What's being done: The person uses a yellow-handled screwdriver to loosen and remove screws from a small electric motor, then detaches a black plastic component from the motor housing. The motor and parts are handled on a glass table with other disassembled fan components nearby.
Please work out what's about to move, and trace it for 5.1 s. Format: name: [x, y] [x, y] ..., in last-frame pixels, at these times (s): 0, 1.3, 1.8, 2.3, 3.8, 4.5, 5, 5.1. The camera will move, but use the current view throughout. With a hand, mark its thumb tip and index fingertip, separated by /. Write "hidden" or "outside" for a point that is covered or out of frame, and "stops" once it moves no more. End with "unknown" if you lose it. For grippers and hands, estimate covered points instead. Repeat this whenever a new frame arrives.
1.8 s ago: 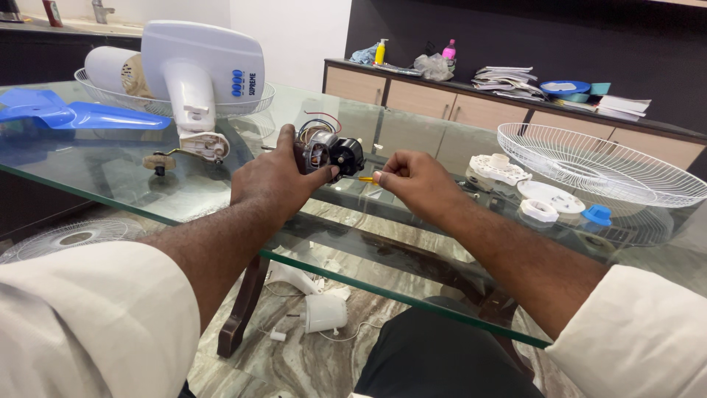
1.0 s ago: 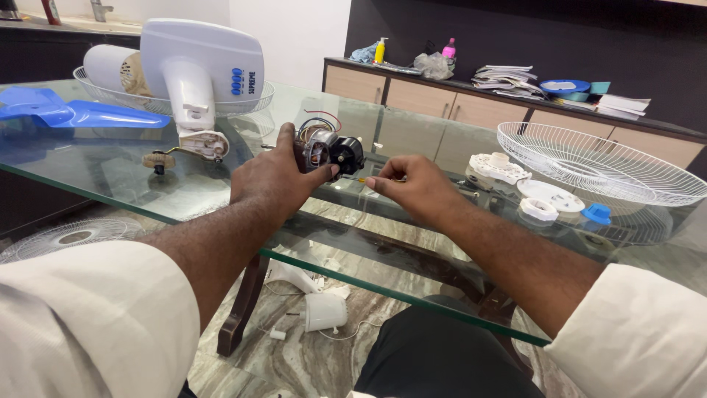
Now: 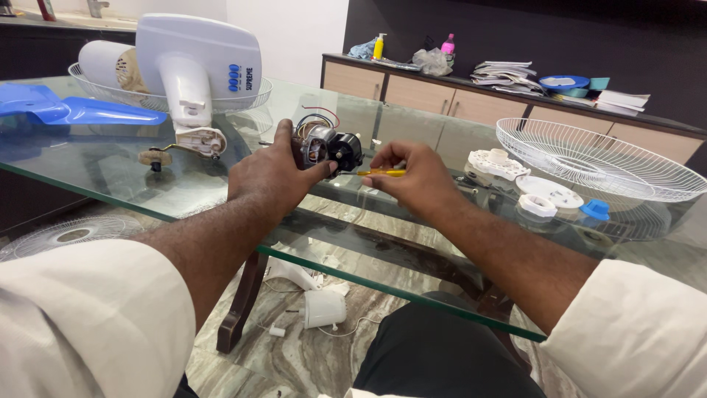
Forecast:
yellow-handled screwdriver: [376, 172] [373, 177] [365, 185] [378, 184] [378, 176] [372, 177] stops
right hand: [363, 182]/[376, 172] [375, 167]/[382, 186] [365, 190]/[366, 187] [382, 193]/[372, 184] [376, 188]/[377, 178] [375, 176]/[375, 178] [366, 190]/[366, 179] [366, 187]/[369, 178]

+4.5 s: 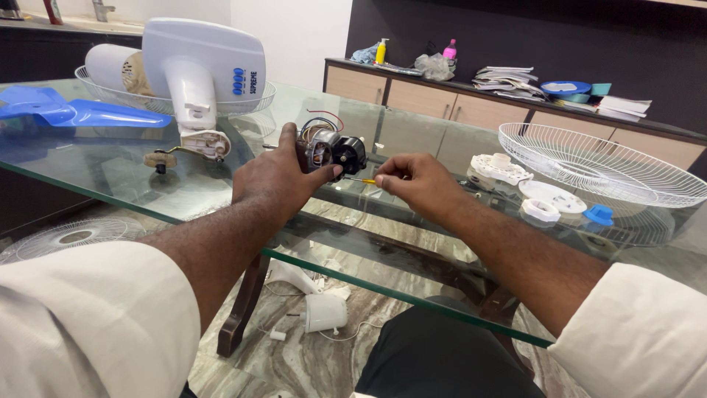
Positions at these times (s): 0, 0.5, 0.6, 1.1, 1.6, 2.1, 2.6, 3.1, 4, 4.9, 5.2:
yellow-handled screwdriver: [376, 181] [374, 184] [375, 182] [373, 177] [375, 179] [374, 181] [371, 179] [377, 185] [408, 156] [370, 163] [370, 164]
right hand: [378, 181]/[378, 183] [369, 194]/[370, 184] [369, 191]/[372, 183] [377, 174]/[374, 176] [381, 180]/[377, 177] [381, 185]/[378, 179] [375, 182]/[381, 184] [375, 197]/[378, 187] [406, 141]/[394, 159] [346, 183]/[350, 177] [346, 181]/[349, 178]

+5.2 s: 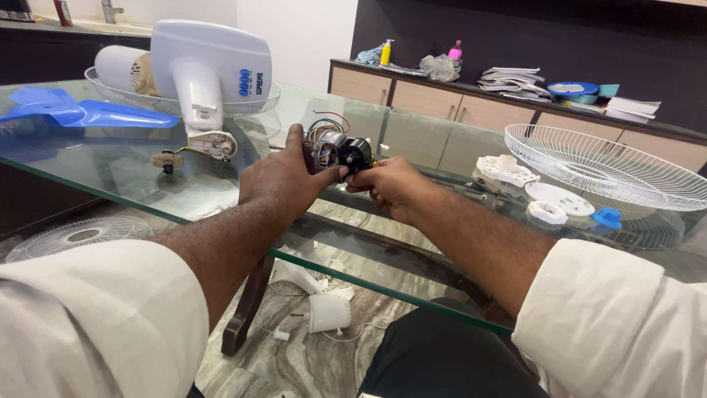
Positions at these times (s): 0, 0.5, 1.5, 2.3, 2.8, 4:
yellow-handled screwdriver: [376, 164] [427, 159] [489, 162] [424, 159] [392, 164] [387, 160]
left hand: [345, 173]/[294, 127] [344, 174]/[295, 128] [343, 174]/[295, 129] [345, 179]/[296, 148] [349, 179]/[304, 160] [347, 178]/[309, 164]
right hand: [352, 180]/[354, 178] [412, 181]/[418, 183] [476, 182]/[492, 178] [408, 174]/[414, 172] [368, 175]/[378, 169] [370, 181]/[376, 168]

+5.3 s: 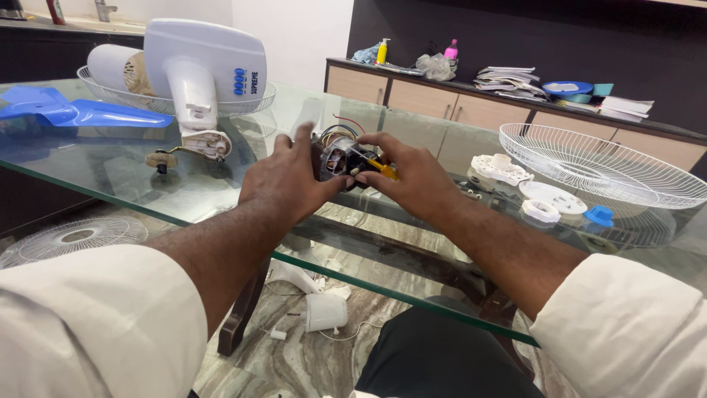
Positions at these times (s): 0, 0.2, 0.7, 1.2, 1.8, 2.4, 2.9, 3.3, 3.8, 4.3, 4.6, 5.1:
small electric fan motor with black gearbox: [339, 158] [340, 159] [341, 157] [335, 155] [327, 158] [325, 159] [317, 157] [319, 155] [335, 164] [340, 165] [343, 166] [353, 167]
yellow-handled screwdriver: [378, 166] [378, 163] [378, 156] [401, 148] [390, 162] [390, 163] [387, 165] [385, 166] [391, 164] [390, 154] [387, 161] [401, 156]
left hand: [348, 185]/[303, 125] [348, 185]/[335, 120] [348, 180]/[321, 130] [339, 181]/[316, 130] [317, 178]/[302, 127] [315, 142]/[287, 137] [277, 138]/[273, 147] [278, 137]/[278, 145] [295, 138]/[294, 145] [311, 140]/[304, 151] [319, 144]/[308, 151] [347, 172]/[332, 159]
right hand: [356, 179]/[359, 142] [357, 179]/[356, 147] [359, 176]/[354, 144] [378, 159]/[378, 138] [375, 170]/[367, 164] [376, 171]/[369, 169] [374, 173]/[368, 174] [375, 172]/[369, 171] [374, 176]/[379, 165] [377, 164]/[380, 165] [366, 176]/[377, 167] [384, 168]/[379, 156]

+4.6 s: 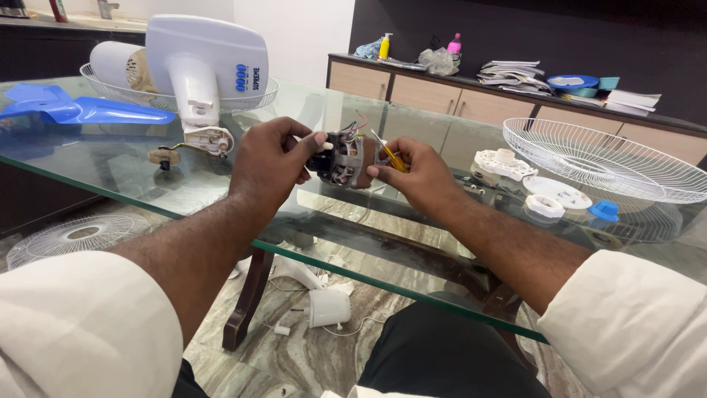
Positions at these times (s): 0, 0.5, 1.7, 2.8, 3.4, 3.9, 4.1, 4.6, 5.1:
small electric fan motor with black gearbox: [347, 160] [356, 161] [355, 154] [351, 130] [350, 143] [343, 147] [331, 142] stops
yellow-handled screwdriver: [391, 155] [405, 150] [401, 150] [390, 146] [391, 146] [394, 166] [390, 181] [378, 179] [378, 175]
left hand: [322, 138]/[312, 145] [351, 166]/[335, 153] [377, 149]/[357, 125] [356, 81]/[344, 107] [382, 148]/[330, 123] [362, 139]/[318, 126] [350, 135]/[310, 121] [345, 127]/[307, 117] [337, 119]/[311, 120]
right hand: [369, 170]/[381, 161] [387, 162]/[383, 150] [389, 155]/[381, 151] [379, 153]/[374, 135] [386, 155]/[382, 160] [394, 166]/[386, 167] [391, 168]/[375, 179] [382, 166]/[363, 183] [381, 160]/[363, 176]

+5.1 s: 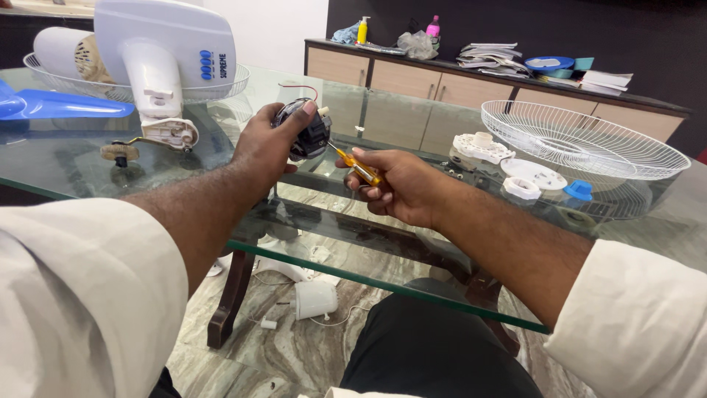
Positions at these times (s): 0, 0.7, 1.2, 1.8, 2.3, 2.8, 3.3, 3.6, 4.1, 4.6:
small electric fan motor with black gearbox: [307, 132] [309, 128] [309, 128] [312, 130] [312, 130] [311, 130] [325, 130] [324, 129] [317, 131] [319, 132]
left hand: [311, 108]/[285, 110] [310, 97]/[279, 107] [310, 99]/[278, 108] [315, 105]/[281, 108] [314, 106]/[281, 109] [315, 105]/[287, 98] [357, 137]/[312, 118] [353, 139]/[304, 107] [343, 140]/[308, 110] [344, 144]/[308, 110]
right hand: [358, 149]/[341, 166] [361, 145]/[338, 162] [363, 145]/[339, 162] [365, 145]/[341, 161] [367, 149]/[341, 163] [366, 147]/[339, 162] [368, 149]/[350, 168] [370, 150]/[353, 173] [363, 157]/[352, 177] [351, 169]/[354, 178]

